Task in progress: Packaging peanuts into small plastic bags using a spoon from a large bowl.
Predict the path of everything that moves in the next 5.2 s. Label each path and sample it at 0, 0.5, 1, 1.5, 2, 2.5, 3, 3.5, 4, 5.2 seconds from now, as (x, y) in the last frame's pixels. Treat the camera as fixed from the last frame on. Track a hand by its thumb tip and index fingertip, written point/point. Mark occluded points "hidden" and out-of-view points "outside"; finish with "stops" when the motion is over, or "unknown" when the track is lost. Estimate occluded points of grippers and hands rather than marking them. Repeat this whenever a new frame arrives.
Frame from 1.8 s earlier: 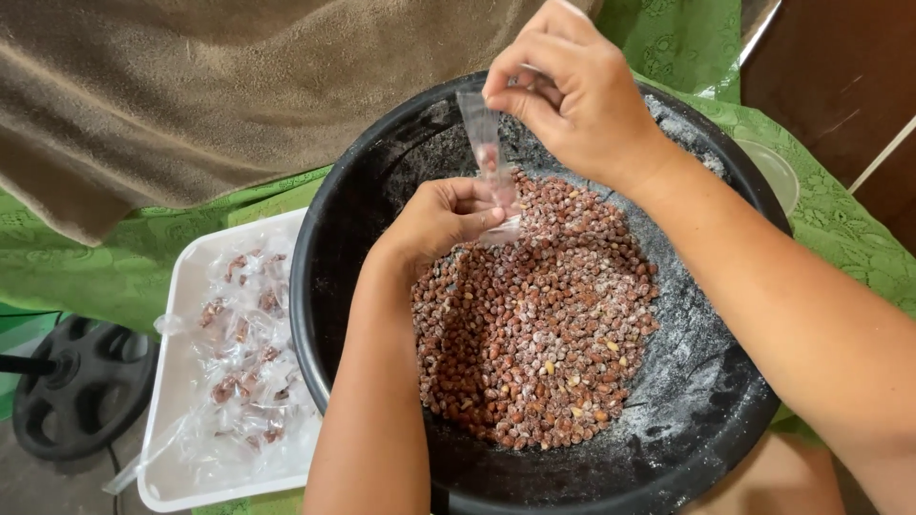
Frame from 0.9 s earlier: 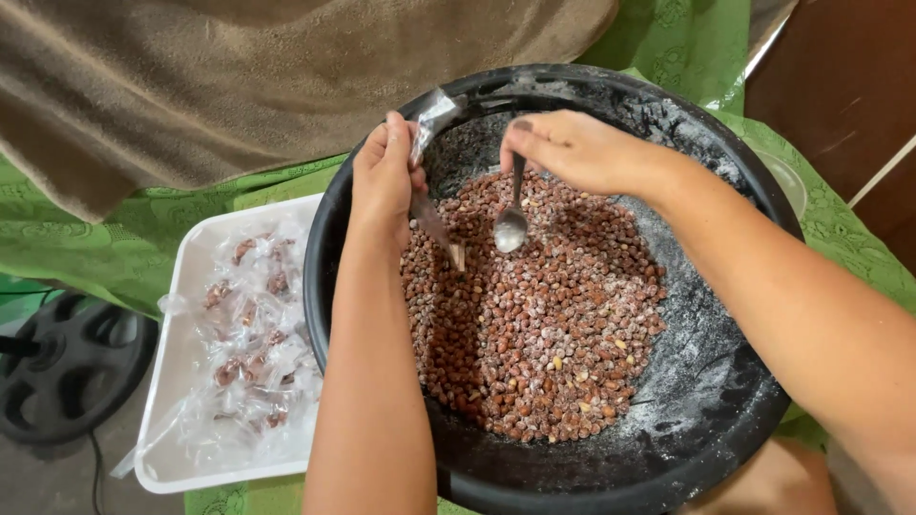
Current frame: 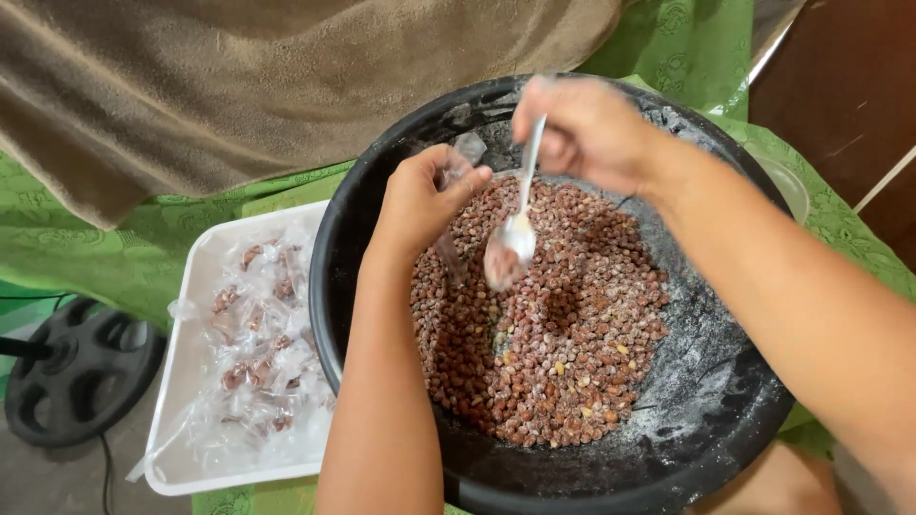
metal spoon: (522, 207) (575, 98) (571, 97) (543, 88) (607, 198) (592, 256) stops
small clear plastic bag: (454, 200) (477, 201) (493, 199) (483, 184) (484, 185) (493, 191) (511, 132) (501, 143) (506, 157) (485, 171)
left hand: (489, 176)/(466, 185) (515, 184)/(483, 196) (536, 185)/(522, 192) (524, 145)/(508, 168) (517, 137)/(506, 149) (523, 145)/(498, 161) (503, 155)/(512, 174) (496, 174)/(497, 196) (519, 176)/(508, 196) (488, 154)/(479, 147)
right hand: (528, 97)/(523, 137) outside/(638, 8) outside/(609, 36) (568, 54)/(547, 71) (527, 114)/(534, 146) (501, 122)/(512, 124) (587, 11)/(576, 33) (561, 32)/(569, 37) (537, 52)/(548, 58) (499, 159)/(500, 154)

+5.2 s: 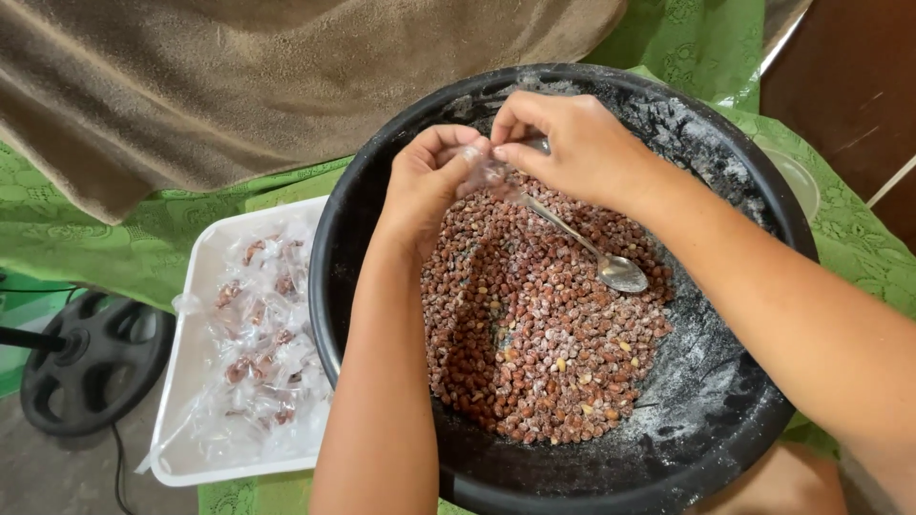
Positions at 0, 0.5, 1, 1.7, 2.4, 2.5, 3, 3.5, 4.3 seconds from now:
small clear plastic bag: (485, 166) (485, 130) (490, 153) (231, 241) hidden hidden hidden hidden hidden
small clear plastic bag: hidden hidden hidden hidden hidden hidden hidden (673, 113) (468, 124)
left hand: (488, 149)/(479, 142) (488, 130)/(490, 129) (496, 130)/(504, 116) (238, 245)/(229, 238) (442, 254)/(364, 170) (478, 266)/(419, 178) (456, 296)/(435, 223) (565, 222)/(538, 153) (445, 122)/(453, 133)
right hand: (498, 154)/(500, 149) (493, 142)/(504, 145) (493, 137)/(497, 142) (531, 195)/(536, 184) (764, 176)/(753, 169) (752, 185)/(743, 188) (741, 187)/(723, 189) (682, 89)/(686, 109) (540, 103)/(538, 120)

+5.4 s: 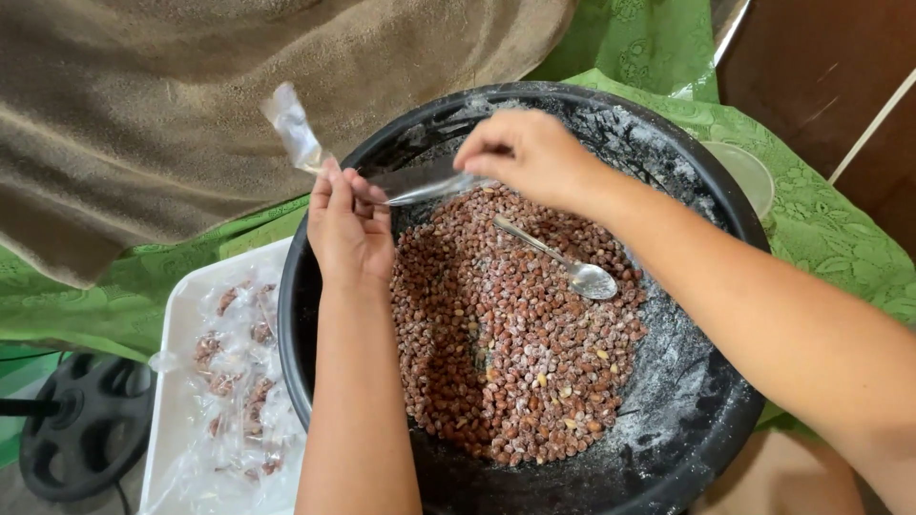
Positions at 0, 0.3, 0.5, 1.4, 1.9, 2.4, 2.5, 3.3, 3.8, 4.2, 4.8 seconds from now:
metal spoon: (563, 260) (563, 260) (563, 260) (572, 271) (530, 196) (494, 196) (500, 191) (460, 260) (474, 235) (516, 126) (528, 111)
small clear plastic bag: (375, 187) (447, 214) (457, 223) (430, 223) (425, 206) (395, 199) (410, 216) (410, 212) (409, 236) (408, 220) (438, 230)
left hand: (340, 171)/(337, 167) (397, 207)/(395, 213) (439, 164)/(441, 155) (419, 161)/(421, 172) (411, 156)/(418, 155) (364, 145)/(376, 149) (360, 144)/(380, 157) (378, 147)/(384, 139) (377, 161)/(402, 178) (403, 172)/(402, 180) (432, 178)/(438, 217)
right hand: (468, 167)/(465, 168) (486, 141)/(475, 140) (477, 158)/(477, 159) (531, 259)/(519, 233) (498, 167)/(504, 184) (488, 169)/(486, 171) (489, 156)/(493, 171) (468, 226)/(460, 236) (476, 160)/(471, 186) (560, 42)/(537, 73) (577, 20)/(557, 56)

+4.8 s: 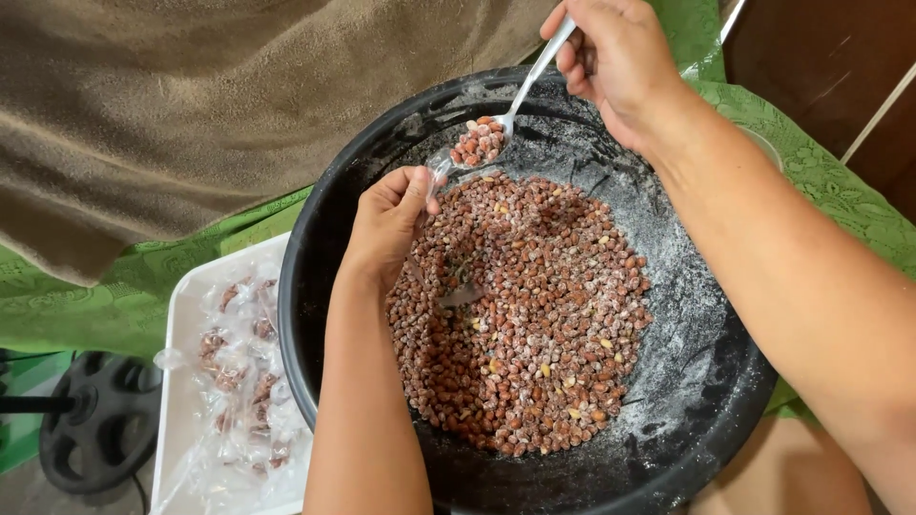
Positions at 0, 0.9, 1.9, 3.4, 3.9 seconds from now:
metal spoon: (521, 96) (501, 109) (470, 154) (512, 209) (479, 303)
small clear plastic bag: (434, 222) (472, 250) (465, 243) (390, 216) (408, 216)
left hand: (426, 169)/(433, 208) (483, 215)/(488, 198) (469, 188)/(469, 168) (365, 136)/(379, 149) (385, 147)/(418, 178)
right hand: outside/(549, 37) (525, 27)/(507, 68) (468, 179)/(460, 169) (481, 155)/(484, 182) (451, 246)/(459, 274)

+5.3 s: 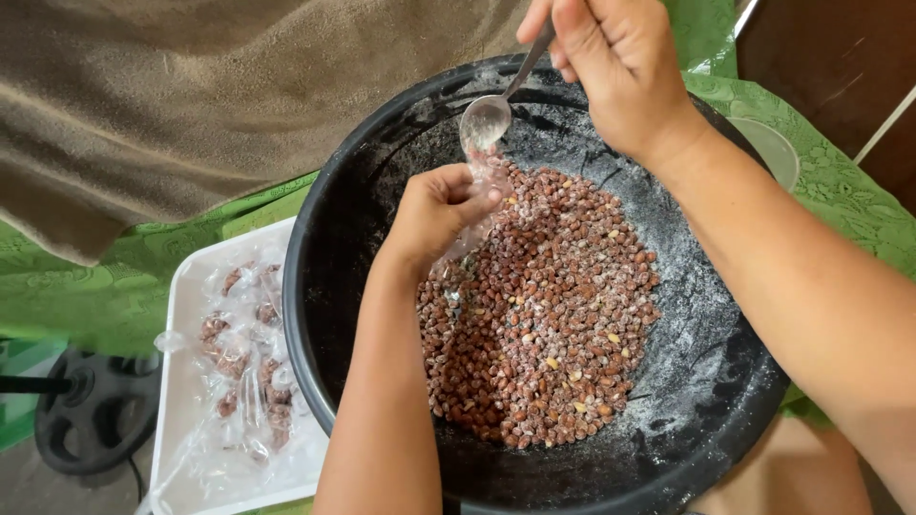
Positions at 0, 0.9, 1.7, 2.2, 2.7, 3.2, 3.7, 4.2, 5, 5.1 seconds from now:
metal spoon: (511, 89) (567, 43) (544, 118) (513, 201) (477, 300) (500, 172) (523, 89) (513, 89) (496, 56) (471, 80)
small clear plastic bag: (472, 215) (487, 143) (414, 171) (370, 178) (392, 177) (406, 191) (432, 208) (460, 214) (470, 210) (467, 211)
left hand: (499, 200)/(503, 188) (505, 189)/(511, 171) (372, 118)/(414, 122) (330, 117)/(391, 150) (341, 120)/(407, 171) (369, 129)/(414, 192) (412, 141)/(423, 207) (479, 207)/(473, 208) (485, 158)/(482, 132) (484, 157)/(479, 125)
right hand: (567, 0)/(530, 39) (496, 50)/(520, 63) (504, 53)/(484, 82) (492, 149)/(503, 176) (448, 253)/(459, 280) (491, 92)/(486, 124) outside/(542, 32) outside/(523, 39) (518, 59)/(494, 86) (488, 89)/(477, 111)

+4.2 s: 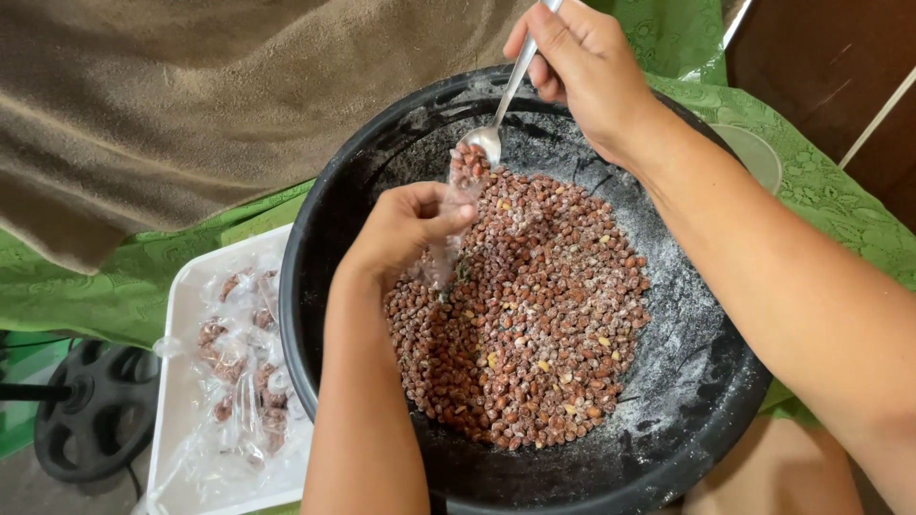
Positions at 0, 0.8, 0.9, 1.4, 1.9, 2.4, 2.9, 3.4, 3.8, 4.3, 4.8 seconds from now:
metal spoon: (505, 100) (487, 70) (463, 93) (514, 67) (568, 40) (528, 250) stops
small clear plastic bag: (454, 222) (463, 218) (460, 219) (465, 210) (498, 159) (434, 206) (469, 152) (473, 183) (445, 212) (438, 183) (425, 167)
left hand: (472, 216)/(467, 217) (478, 168)/(475, 142) (477, 167)/(472, 136) (484, 168)/(480, 140) (499, 186)/(504, 185) (442, 160)/(450, 177) (468, 179)/(443, 214) (418, 224)/(411, 210) (361, 191)/(379, 187) (440, 218)/(419, 222) (417, 134)/(423, 142)
right hand: (534, 12)/(513, 54) (503, 77)/(482, 100) (475, 105)/(467, 124) (464, 124)/(486, 123) (503, 40)/(516, 58) (438, 171)/(430, 161) (513, 78)/(525, 98) (506, 131)/(518, 137) (473, 168)/(468, 154) (457, 164)/(460, 183) (447, 186)/(445, 211)

